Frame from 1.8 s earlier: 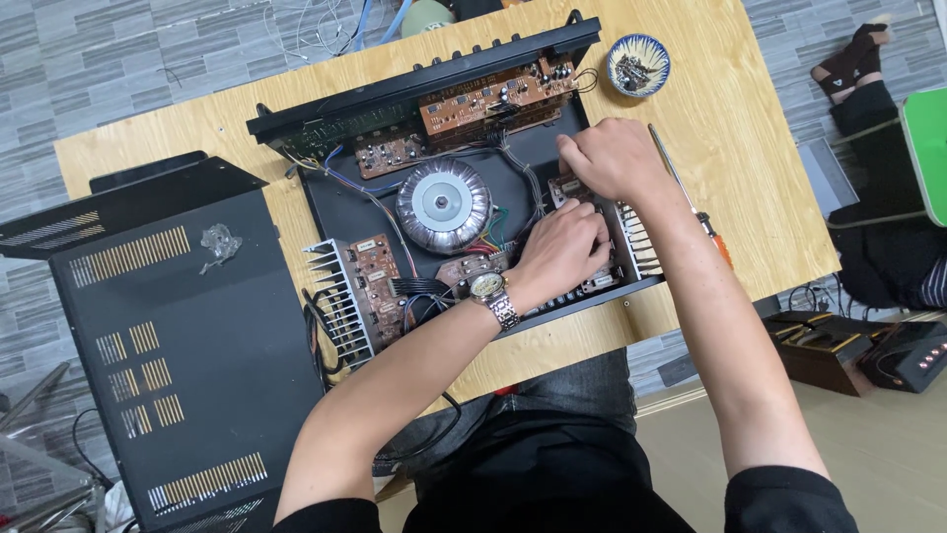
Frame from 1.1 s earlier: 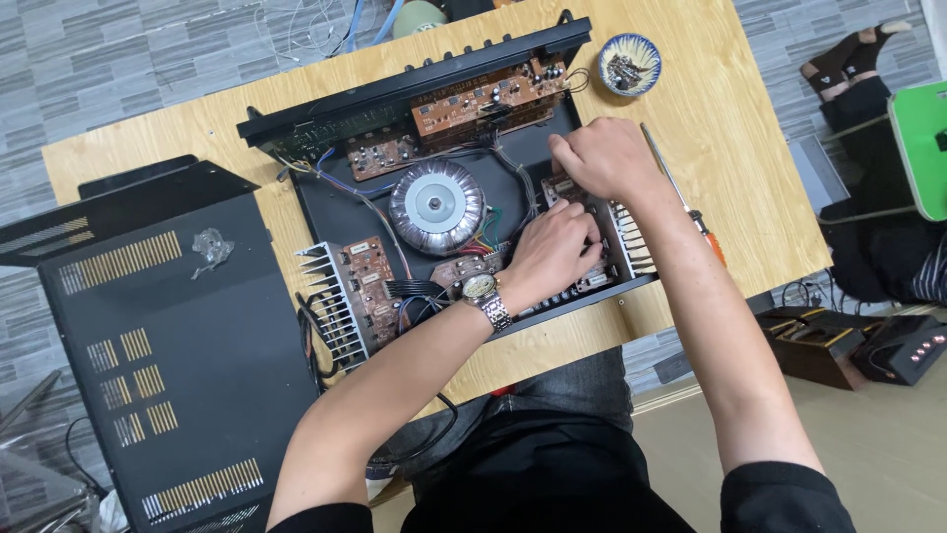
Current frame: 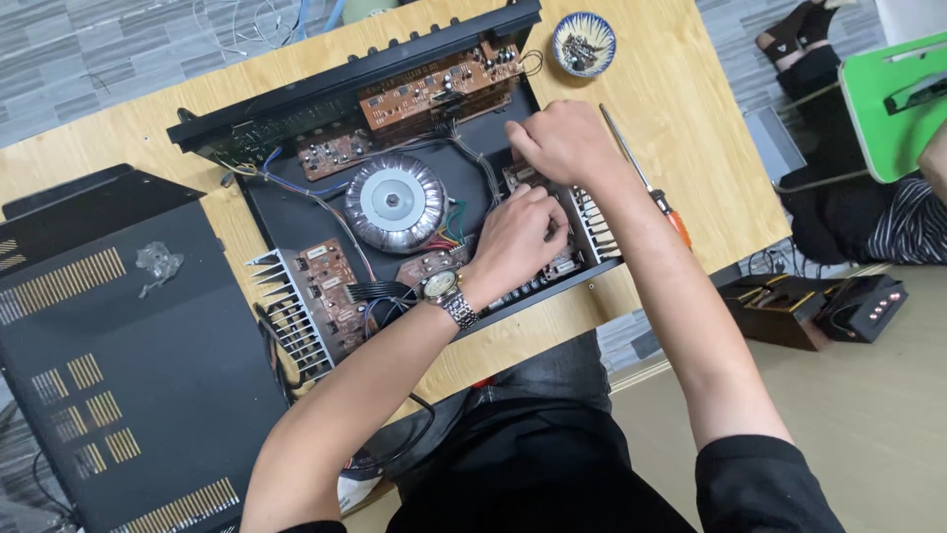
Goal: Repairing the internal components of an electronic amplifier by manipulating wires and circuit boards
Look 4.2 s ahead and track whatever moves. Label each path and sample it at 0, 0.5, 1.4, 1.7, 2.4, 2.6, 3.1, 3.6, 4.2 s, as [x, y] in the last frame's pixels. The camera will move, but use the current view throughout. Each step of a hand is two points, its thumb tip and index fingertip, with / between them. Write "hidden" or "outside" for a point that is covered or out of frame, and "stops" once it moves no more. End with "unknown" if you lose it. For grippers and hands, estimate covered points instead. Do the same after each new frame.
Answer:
screwdriver with orange and black handle: [648, 185] [648, 185] [648, 185] [648, 185] [648, 185] [648, 185] [663, 186] [555, 265] [418, 328]
left hand: [565, 229]/[556, 228] [561, 226]/[560, 236] [561, 230]/[556, 233] [560, 228]/[556, 233] [568, 230]/[560, 229] [568, 233]/[562, 231] [565, 229]/[558, 232] [486, 309]/[491, 287] [415, 333]/[396, 350]
right hand: [505, 125]/[527, 154] [509, 124]/[530, 156] [509, 123]/[528, 157] [509, 123]/[529, 156] [564, 82]/[544, 109] [626, 112]/[635, 120] [652, 200]/[676, 193] [533, 295]/[522, 247] [433, 355]/[422, 311]

